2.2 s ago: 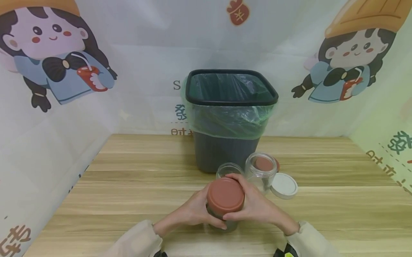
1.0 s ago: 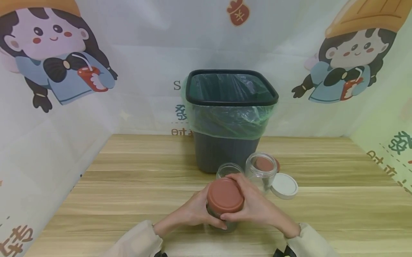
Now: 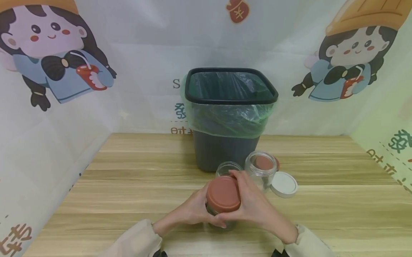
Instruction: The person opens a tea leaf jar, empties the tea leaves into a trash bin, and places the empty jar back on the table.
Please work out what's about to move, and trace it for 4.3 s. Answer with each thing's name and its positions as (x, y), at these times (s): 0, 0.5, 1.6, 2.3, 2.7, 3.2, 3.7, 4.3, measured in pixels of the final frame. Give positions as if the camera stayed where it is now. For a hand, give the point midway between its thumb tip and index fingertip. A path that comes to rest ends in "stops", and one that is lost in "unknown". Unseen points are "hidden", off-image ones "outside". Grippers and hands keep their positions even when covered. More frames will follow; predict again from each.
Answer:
reddish-brown jar lid: (224, 194) (225, 194) (224, 194) (226, 189) (236, 189) (263, 200) (259, 209) (255, 211)
right hand: (216, 188) (215, 189) (215, 189) (219, 184) (228, 183) (250, 195) (247, 203) (242, 204)

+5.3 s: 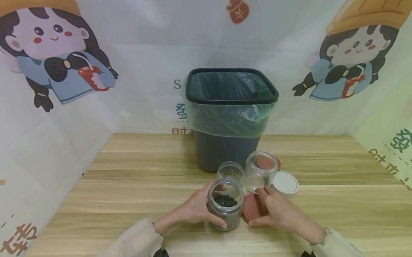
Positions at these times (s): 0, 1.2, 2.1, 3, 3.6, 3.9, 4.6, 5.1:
large clear glass tea jar: (225, 204) (225, 205) (223, 176) (221, 170) (219, 168) (216, 167) (210, 160) (175, 136)
left hand: (220, 197) (219, 197) (216, 170) (215, 173) (213, 171) (212, 171) (206, 163) (176, 140)
right hand: (242, 201) (221, 196) (220, 173) (218, 170) (216, 169) (215, 168) (215, 161) (261, 124)

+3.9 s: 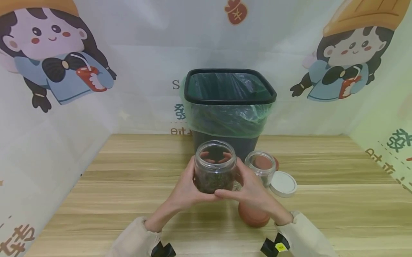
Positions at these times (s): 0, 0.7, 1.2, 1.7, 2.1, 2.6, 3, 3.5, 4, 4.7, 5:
large clear glass tea jar: (215, 167) (209, 160) (173, 137) (163, 92) (167, 70) (175, 62) (182, 59) (188, 58) (191, 57) stops
left hand: (210, 171) (204, 163) (175, 140) (165, 102) (164, 80) (169, 72) (175, 69) (177, 68) (180, 65) (183, 62) (184, 59)
right hand: (213, 168) (214, 161) (259, 124) (268, 92) (262, 87) (258, 96) stops

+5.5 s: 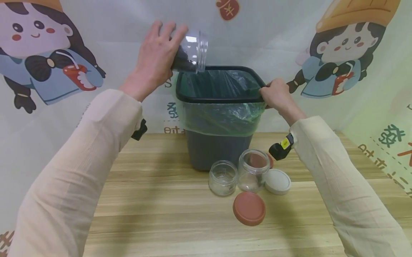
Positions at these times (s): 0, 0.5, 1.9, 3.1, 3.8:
large clear glass tea jar: (185, 51) (187, 51) (193, 53) (196, 56) (197, 56)
left hand: (176, 53) (177, 49) (183, 48) (188, 50) (190, 51)

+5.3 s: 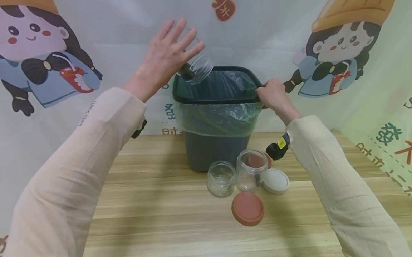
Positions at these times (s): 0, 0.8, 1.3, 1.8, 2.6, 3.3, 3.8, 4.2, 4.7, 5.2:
large clear glass tea jar: (192, 59) (192, 61) (192, 61) (193, 61) (195, 62) (198, 68) (200, 70) (195, 66) (190, 62) (191, 64)
left hand: (185, 53) (184, 57) (186, 55) (187, 55) (188, 57) (192, 65) (194, 67) (188, 59) (181, 68) (180, 63)

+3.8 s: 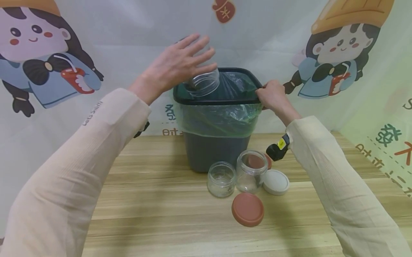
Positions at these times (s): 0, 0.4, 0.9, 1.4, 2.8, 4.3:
large clear glass tea jar: (200, 71) (196, 67) (191, 63) (192, 65) (198, 73) (166, 57)
left hand: (194, 68) (189, 61) (182, 69) (180, 64) (190, 66) (162, 64)

